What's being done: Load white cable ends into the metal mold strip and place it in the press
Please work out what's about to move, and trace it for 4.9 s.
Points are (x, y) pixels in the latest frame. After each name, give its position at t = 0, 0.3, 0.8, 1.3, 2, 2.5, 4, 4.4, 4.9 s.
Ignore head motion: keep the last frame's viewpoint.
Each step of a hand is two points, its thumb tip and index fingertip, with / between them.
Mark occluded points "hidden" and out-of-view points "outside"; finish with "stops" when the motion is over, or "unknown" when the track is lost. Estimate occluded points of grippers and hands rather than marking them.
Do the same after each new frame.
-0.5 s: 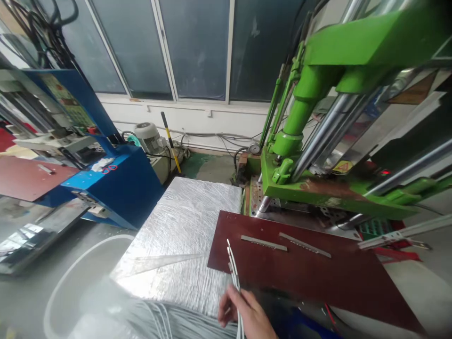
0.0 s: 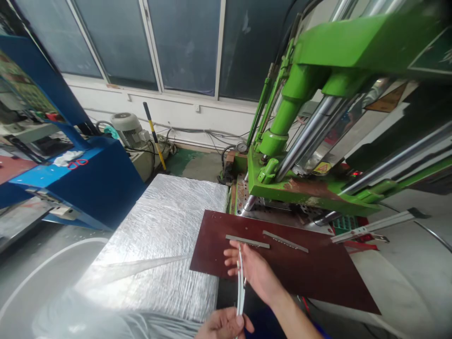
metal mold strip: (248, 242) (248, 242) (248, 242) (248, 242) (244, 242) (253, 263) (238, 271) (247, 266) (248, 269)
small bunch of white cables: (241, 297) (238, 304) (235, 299) (234, 306) (226, 311) (231, 305) (237, 316) stops
right hand: (244, 249)/(230, 247) (239, 248)/(230, 244) (227, 267)/(224, 247) (225, 271)/(218, 268) (236, 243)/(235, 237) (241, 245)/(242, 249) (234, 268)/(226, 259) (239, 267)/(231, 254) (240, 263)/(231, 251)

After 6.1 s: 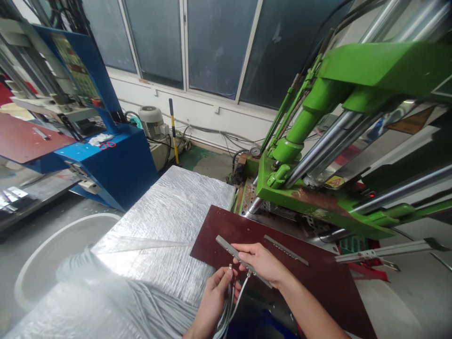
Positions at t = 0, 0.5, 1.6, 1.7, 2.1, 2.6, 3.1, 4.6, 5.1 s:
left hand: (232, 269)/(239, 276) (240, 288)/(242, 287) (237, 272)/(239, 282) (238, 272)/(239, 283) (239, 273)/(239, 283) (235, 275)/(238, 282) (234, 271)/(232, 283) (224, 256)/(229, 264) (233, 263)/(231, 271)
right hand: (238, 256)/(230, 245) (241, 258)/(232, 249) (239, 261)/(229, 252) (238, 262)/(228, 253) (236, 261)/(228, 252) (238, 261)/(231, 252) (239, 261)/(230, 252) (241, 262)/(232, 247) (239, 266)/(230, 248)

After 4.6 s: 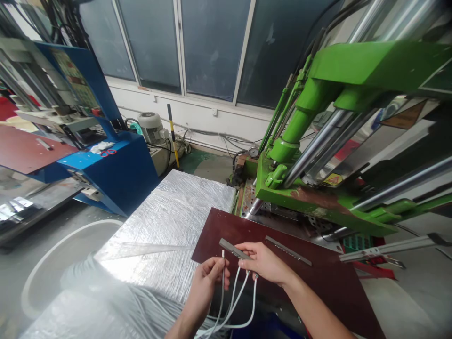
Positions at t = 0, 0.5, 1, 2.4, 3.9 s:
metal mold strip: (245, 257) (243, 259) (244, 259) (241, 239) (238, 232)
small bunch of white cables: (234, 301) (235, 303) (235, 303) (232, 278) (226, 275)
left hand: (223, 258)/(229, 266) (232, 265)/(231, 273) (233, 267)/(232, 276) (236, 287)/(238, 306) (211, 318)/(209, 287)
right hand: (240, 264)/(232, 249) (238, 268)/(230, 250) (239, 268)/(229, 249) (236, 244)/(229, 232) (235, 237)/(229, 226)

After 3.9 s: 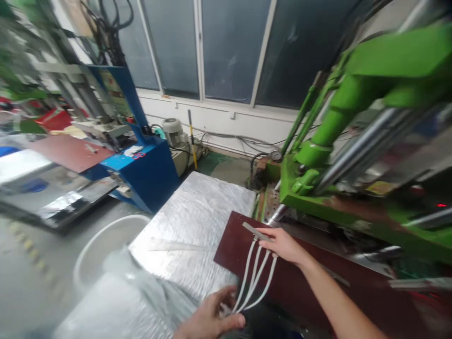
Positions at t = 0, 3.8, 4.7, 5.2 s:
metal mold strip: (264, 238) (280, 239) stops
small bunch of white cables: (251, 282) (302, 253) stops
large bundle of white cables: (157, 297) (279, 264) (290, 269) (290, 263)
left hand: (237, 324)/(233, 291) (213, 238)/(218, 235) unknown
right hand: (260, 243)/(253, 231) outside/(344, 300) outside/(403, 307) (332, 264)/(326, 250)

